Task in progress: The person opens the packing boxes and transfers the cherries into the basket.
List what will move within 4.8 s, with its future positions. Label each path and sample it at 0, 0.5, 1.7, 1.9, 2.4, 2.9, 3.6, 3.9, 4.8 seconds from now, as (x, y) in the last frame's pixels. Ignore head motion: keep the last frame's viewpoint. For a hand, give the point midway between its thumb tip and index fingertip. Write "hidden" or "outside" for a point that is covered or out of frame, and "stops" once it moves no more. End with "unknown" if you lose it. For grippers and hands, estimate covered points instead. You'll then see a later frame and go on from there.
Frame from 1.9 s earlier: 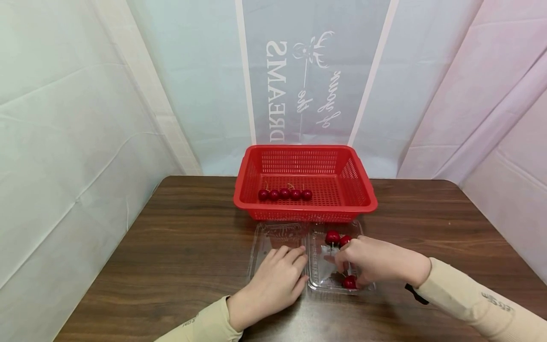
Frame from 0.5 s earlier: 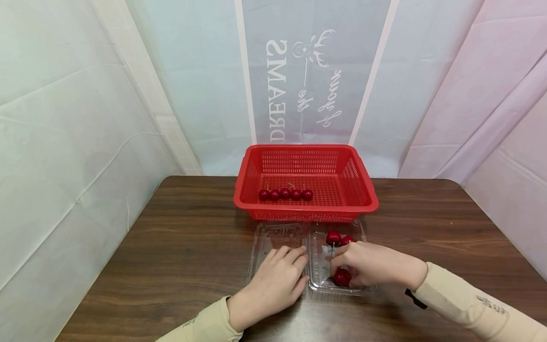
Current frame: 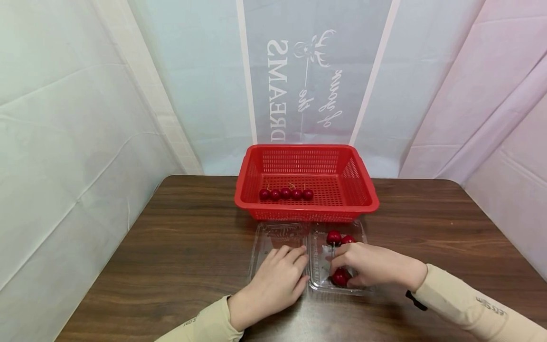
dark red cherry: (340, 277) (338, 277) (342, 269) (342, 265) (344, 259) (345, 252) (348, 240) (348, 236) (344, 216)
right hand: (346, 285) (343, 283) (344, 274) (345, 272) (349, 265) (350, 257) (353, 245) (353, 240) (349, 219)

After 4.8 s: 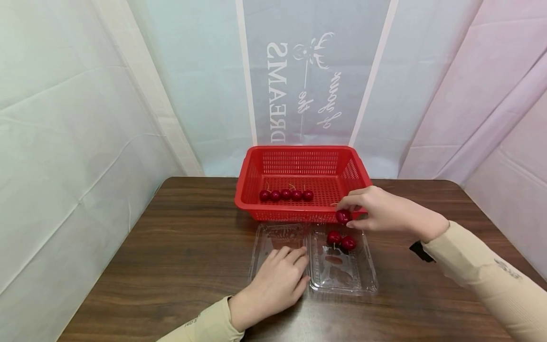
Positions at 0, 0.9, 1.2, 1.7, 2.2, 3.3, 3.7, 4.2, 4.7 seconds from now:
dark red cherry: (344, 217) (341, 203) (338, 199) (334, 193) (331, 189) (321, 181) (316, 179) (313, 178) (312, 178)
right hand: (349, 220) (345, 205) (343, 202) (338, 196) (335, 191) (324, 184) (322, 182) (318, 180) (316, 180)

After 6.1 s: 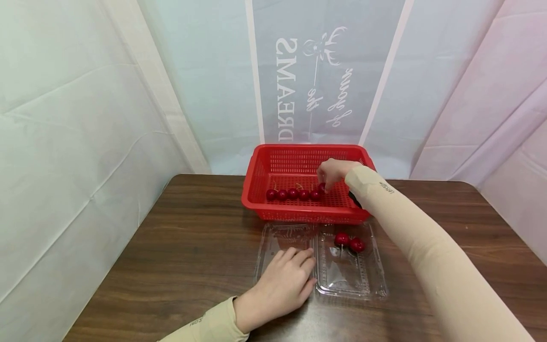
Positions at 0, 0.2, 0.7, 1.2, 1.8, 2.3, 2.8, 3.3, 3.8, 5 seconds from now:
right hand: (327, 189) (328, 190) (330, 192) (330, 194) (329, 194) (327, 190) (326, 184) (327, 183) (330, 183) (335, 202)

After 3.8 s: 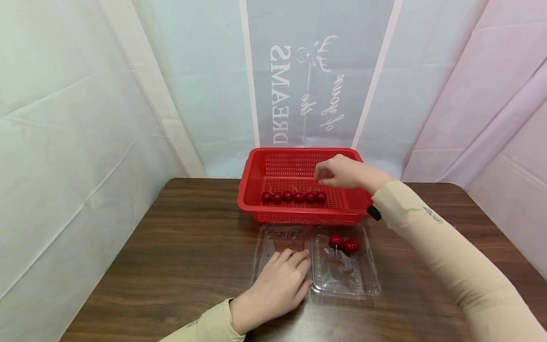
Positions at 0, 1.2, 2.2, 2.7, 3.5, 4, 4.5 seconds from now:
right hand: (323, 184) (328, 202) (343, 224) (345, 236) (354, 250) stops

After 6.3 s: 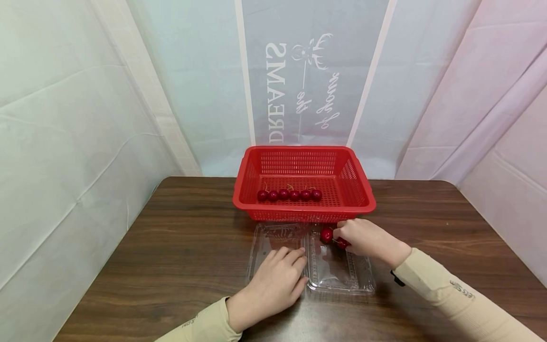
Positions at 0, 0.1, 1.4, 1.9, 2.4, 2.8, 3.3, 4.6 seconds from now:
dark red cherry: (343, 242) (343, 242) (341, 239) (341, 237) (341, 232) (342, 229) (341, 224) (338, 202)
right hand: (348, 247) (348, 248) (346, 244) (346, 241) (344, 237) (344, 232) (344, 229) (343, 206)

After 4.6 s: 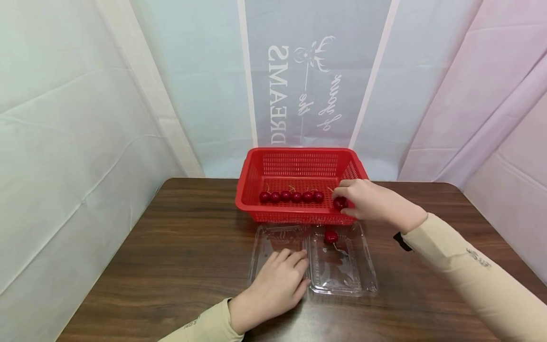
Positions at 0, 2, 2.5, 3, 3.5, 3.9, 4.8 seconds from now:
dark red cherry: (340, 203) (329, 181) (325, 179) (322, 178) (322, 179) (322, 182) (324, 190)
right hand: (345, 208) (334, 185) (329, 184) (326, 184) (323, 184) (325, 184) (328, 189)

